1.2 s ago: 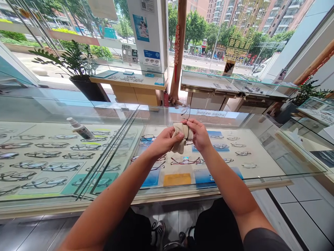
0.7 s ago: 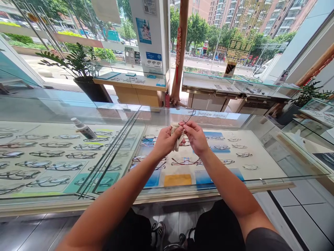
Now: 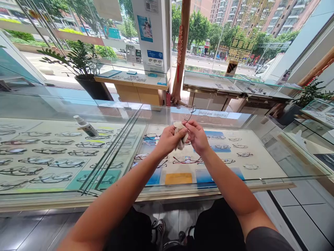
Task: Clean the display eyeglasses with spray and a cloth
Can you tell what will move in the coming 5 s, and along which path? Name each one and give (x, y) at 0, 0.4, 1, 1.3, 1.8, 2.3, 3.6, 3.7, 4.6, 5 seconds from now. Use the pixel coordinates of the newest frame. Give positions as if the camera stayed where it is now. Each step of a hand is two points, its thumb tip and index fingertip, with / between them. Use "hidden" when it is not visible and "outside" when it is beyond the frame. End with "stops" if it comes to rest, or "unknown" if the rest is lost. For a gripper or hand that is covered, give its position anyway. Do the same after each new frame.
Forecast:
beige cleaning cloth: (180, 135) (181, 133) (175, 125) (175, 125) (173, 126) (175, 127) (173, 129) (173, 130) (174, 128) (174, 126)
left hand: (189, 129)/(189, 125) (183, 123)/(185, 131) (178, 120)/(181, 122) (182, 126)/(181, 123) (176, 118)/(176, 127) (181, 126)/(180, 121) (174, 117)/(174, 127) (174, 118)/(175, 127) (175, 121)/(177, 125) (181, 124)/(177, 125)
right hand: (186, 124)/(185, 125) (190, 122)/(189, 123) (182, 129)/(181, 132) (181, 132)/(180, 134) (178, 135)/(176, 137) (184, 131)/(183, 134) (177, 135)/(176, 138) (180, 133)/(179, 136) (182, 131)/(181, 135) (179, 133)/(178, 137)

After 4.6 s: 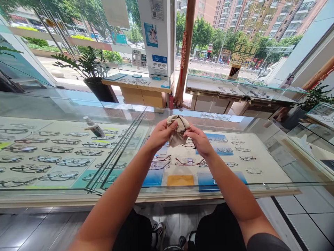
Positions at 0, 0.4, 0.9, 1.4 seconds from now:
left hand: (179, 123)/(181, 127) (185, 126)/(181, 127) (182, 124)/(183, 123) (173, 115)/(175, 124)

